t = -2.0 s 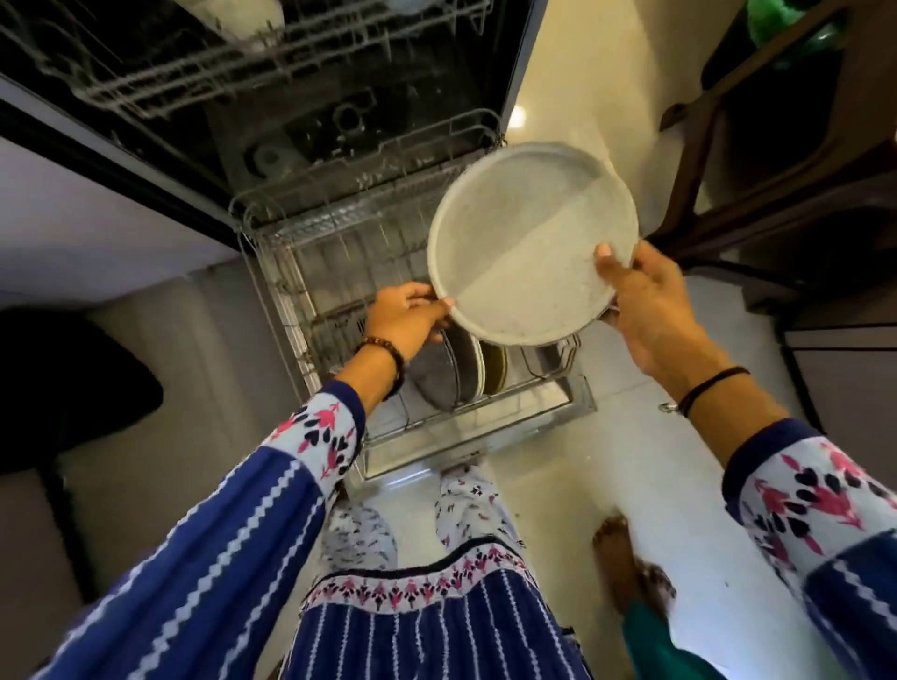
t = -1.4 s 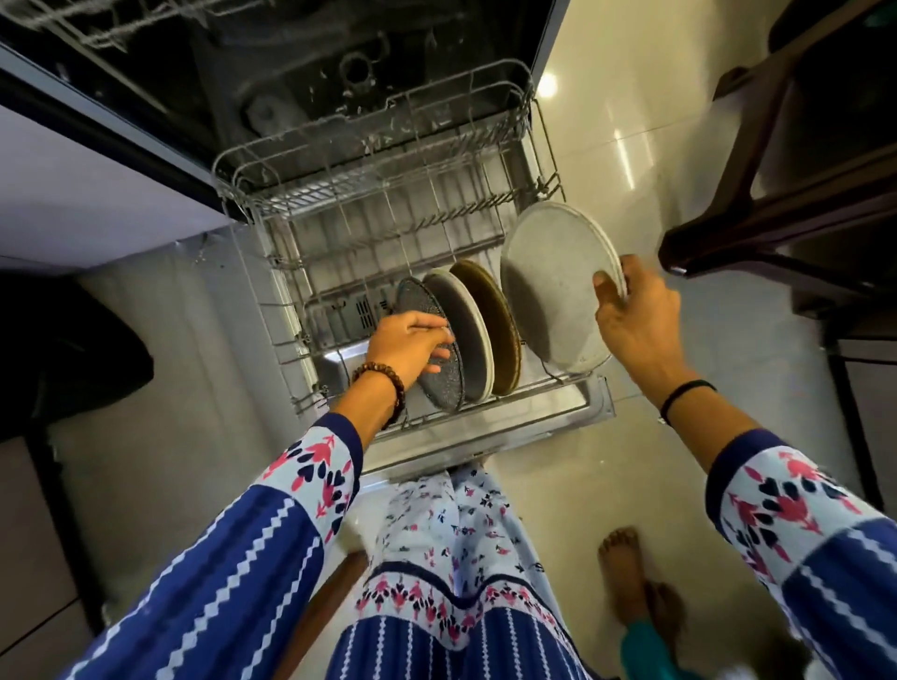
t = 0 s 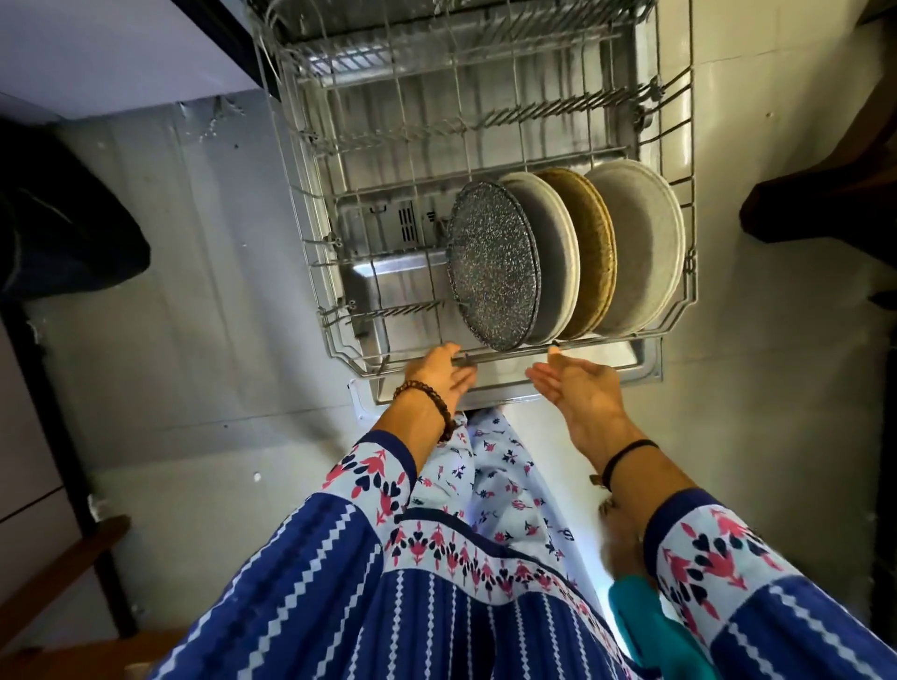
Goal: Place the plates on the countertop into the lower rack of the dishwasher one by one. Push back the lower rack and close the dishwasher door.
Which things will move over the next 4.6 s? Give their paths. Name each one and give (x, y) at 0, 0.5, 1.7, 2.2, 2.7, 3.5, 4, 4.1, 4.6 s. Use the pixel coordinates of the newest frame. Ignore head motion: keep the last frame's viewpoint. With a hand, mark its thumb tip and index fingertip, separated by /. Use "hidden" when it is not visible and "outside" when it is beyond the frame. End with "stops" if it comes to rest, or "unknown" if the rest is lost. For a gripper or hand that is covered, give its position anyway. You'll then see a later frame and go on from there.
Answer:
lower wire dishwasher rack: (484, 175) (475, 138) outside outside outside stops
stainless steel dishwasher door: (484, 245) (484, 245) (484, 245) (484, 245) (484, 245) (484, 245) (488, 356) (488, 360) (514, 384)
left hand: (461, 353)/(462, 353) (441, 295)/(447, 290) outside outside (442, 56)/(434, 11) (449, 393)/(446, 402) (436, 396)/(435, 396) (435, 403)/(435, 406) (394, 424)/(412, 427)
right hand: (547, 358)/(547, 362) (531, 318)/(536, 298) outside outside (488, 46)/(482, 28) (533, 384)/(536, 393) (540, 387)/(535, 389) (543, 391)/(538, 394) (618, 411)/(594, 410)

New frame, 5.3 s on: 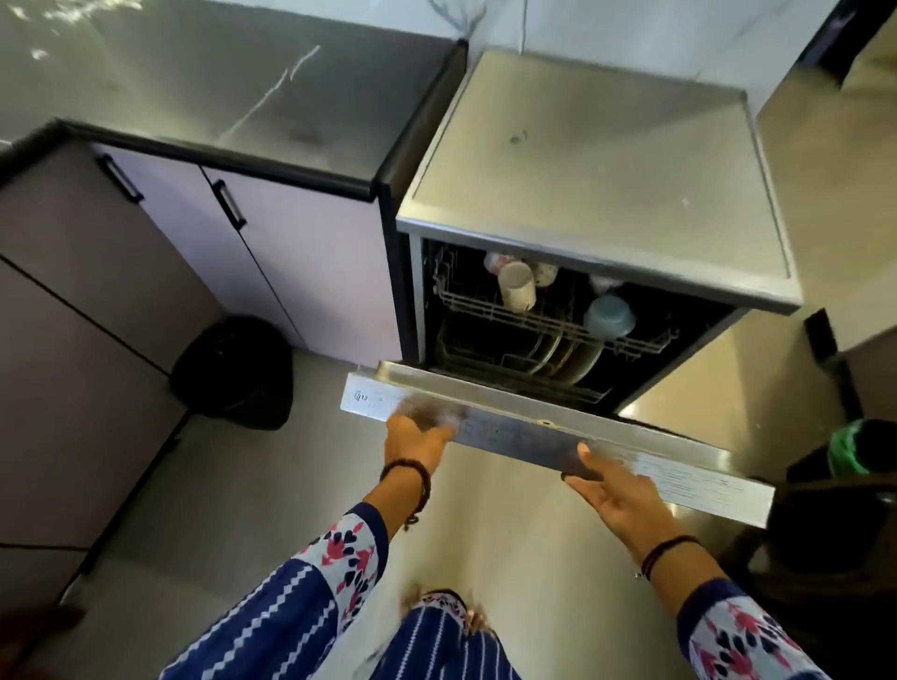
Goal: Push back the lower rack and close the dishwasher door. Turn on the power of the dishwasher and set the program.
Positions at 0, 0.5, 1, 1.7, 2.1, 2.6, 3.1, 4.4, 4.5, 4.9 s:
stainless steel dishwasher door: (547, 437) (564, 348) (557, 340) (555, 329) stops
left hand: (456, 429)/(428, 416) (451, 297)/(438, 279) (477, 292)/(486, 207) (470, 275)/(477, 231) (518, 225)/(479, 224) (494, 88)/(487, 90) outside outside outside/(461, 8) (429, 114)/(430, 125)
right hand: (579, 449)/(591, 458) (620, 322)/(620, 360) (590, 321)/(618, 254) (602, 291)/(621, 254) (582, 245)/(616, 252) (526, 74)/(538, 85) outside outside outside/(477, 1) (462, 114)/(471, 113)

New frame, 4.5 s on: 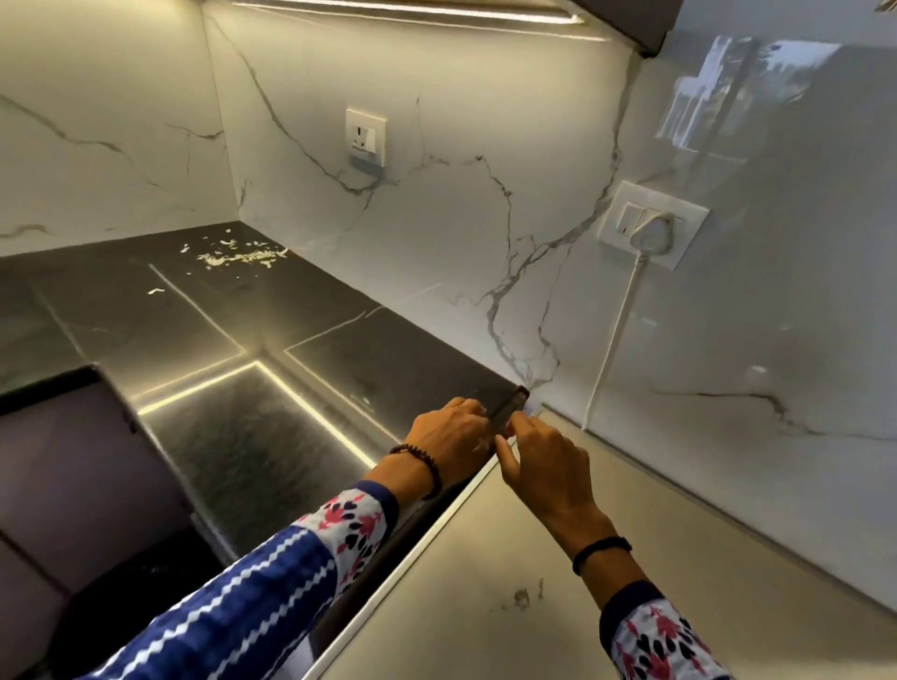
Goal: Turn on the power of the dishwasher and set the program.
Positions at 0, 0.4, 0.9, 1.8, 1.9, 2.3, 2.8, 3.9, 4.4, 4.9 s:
left hand: (494, 433)/(486, 437) (379, 582)/(384, 582) outside outside outside outside outside outside outside outside
right hand: (498, 432)/(509, 435) (426, 596)/(444, 592) outside outside outside outside outside outside outside outside

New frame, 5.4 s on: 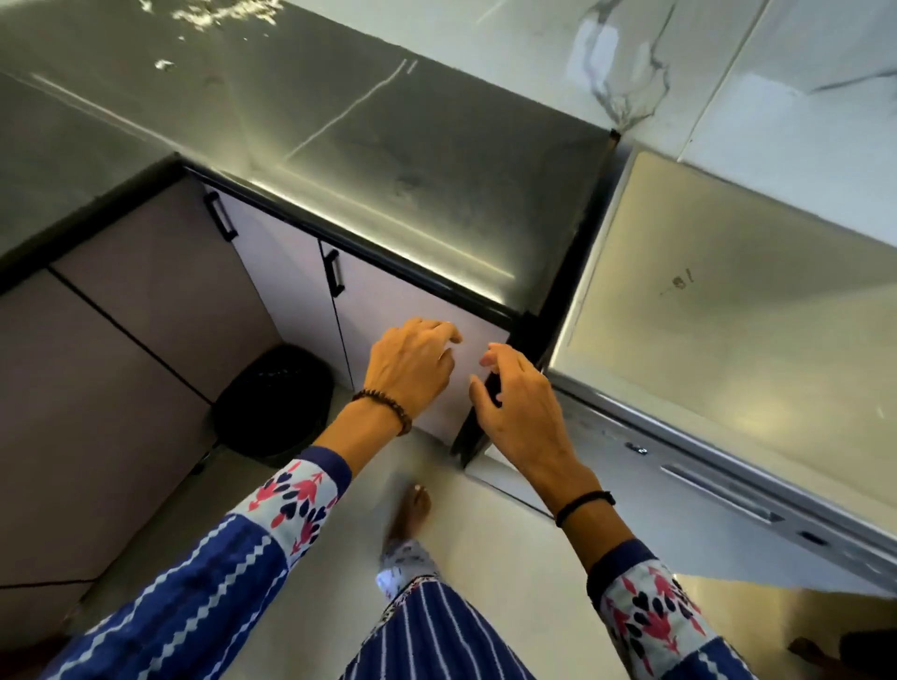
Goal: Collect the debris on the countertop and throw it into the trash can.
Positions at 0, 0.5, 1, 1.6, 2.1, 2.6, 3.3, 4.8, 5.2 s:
pale papery debris scraps: (224, 14) (224, 14) (224, 14) (224, 14) (224, 14) (224, 14) (216, 8) (204, 25) (203, 22)
left hand: (447, 345)/(455, 332) (328, 218)/(331, 216) (215, 144)/(222, 140) (166, 113)/(156, 90) (178, 71)/(167, 50) (185, 52)/(177, 29) (175, 28)/(153, 8) outside outside
right hand: (470, 379)/(481, 360) (375, 230)/(382, 212) (268, 148)/(270, 131) (193, 96)/(199, 86) (205, 81)/(221, 65) (220, 42)/(243, 30) (218, 11)/(249, 1) outside outside

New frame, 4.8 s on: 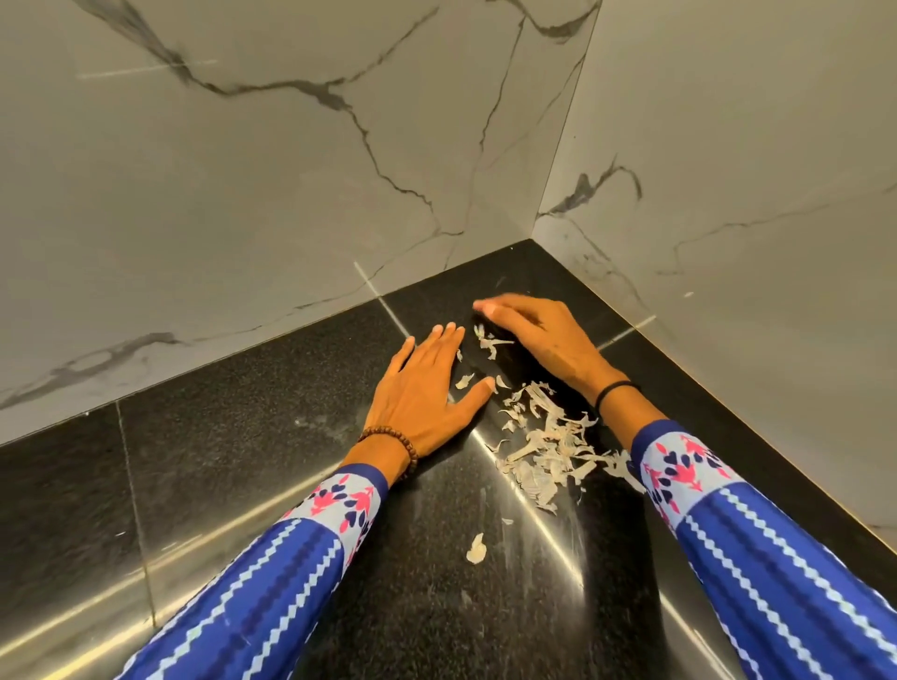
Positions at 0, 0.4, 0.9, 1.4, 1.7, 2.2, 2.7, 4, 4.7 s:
pale papery debris scraps: (549, 446) (550, 444) (550, 444) (545, 442) (544, 449) (532, 527) (542, 576) (491, 629) outside
left hand: (490, 376)/(458, 318) (489, 356)/(463, 302) (488, 356)/(463, 303) (467, 353)/(459, 307) (480, 371)/(476, 320) (462, 498)/(469, 428) (470, 575)/(473, 497) (468, 572)/(461, 492) (450, 615)/(472, 558)
right hand: (491, 312)/(477, 306) (492, 275)/(511, 247) (545, 297)/(524, 273) (513, 377)/(507, 359) (498, 365)/(477, 338) (482, 498)/(471, 437) (624, 560)/(647, 482) (489, 625)/(471, 532) (541, 671)/(524, 564)

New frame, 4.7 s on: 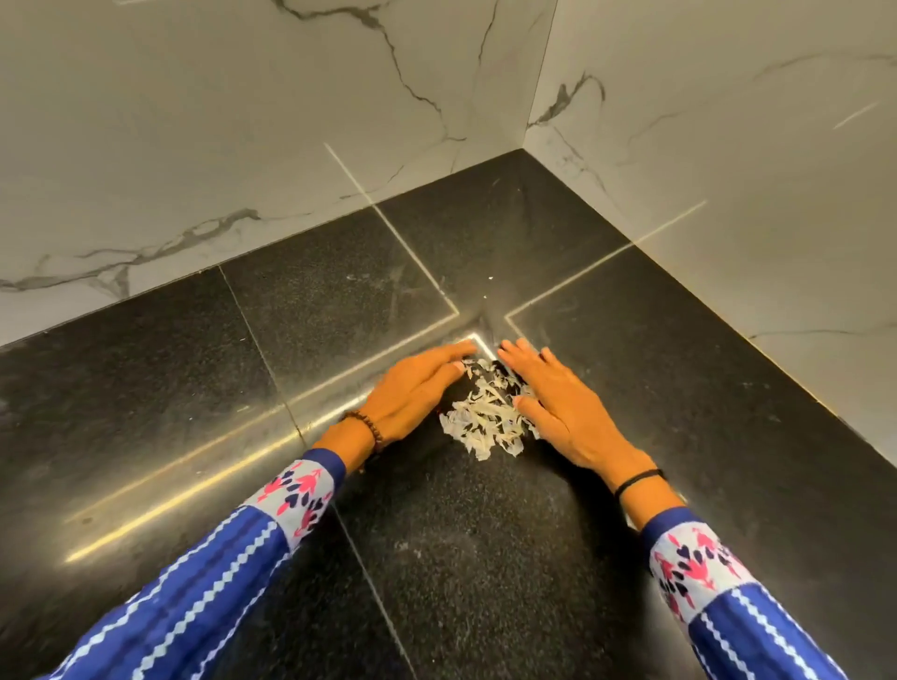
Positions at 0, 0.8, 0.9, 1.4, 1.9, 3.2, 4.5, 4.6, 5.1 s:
pale papery debris scraps: (488, 411) (491, 411) (490, 412) (483, 457) (478, 557) (463, 558) outside outside outside
left hand: (460, 363)/(473, 340) (498, 331)/(501, 302) (495, 348)/(499, 316) (490, 438)/(491, 394) (474, 556)/(474, 490) (446, 605)/(454, 537) outside outside outside
right hand: (515, 392)/(507, 346) (525, 364)/(528, 326) (520, 372)/(524, 331) (496, 464)/(497, 404) (503, 555)/(495, 488) (478, 602)/(483, 557) outside outside outside

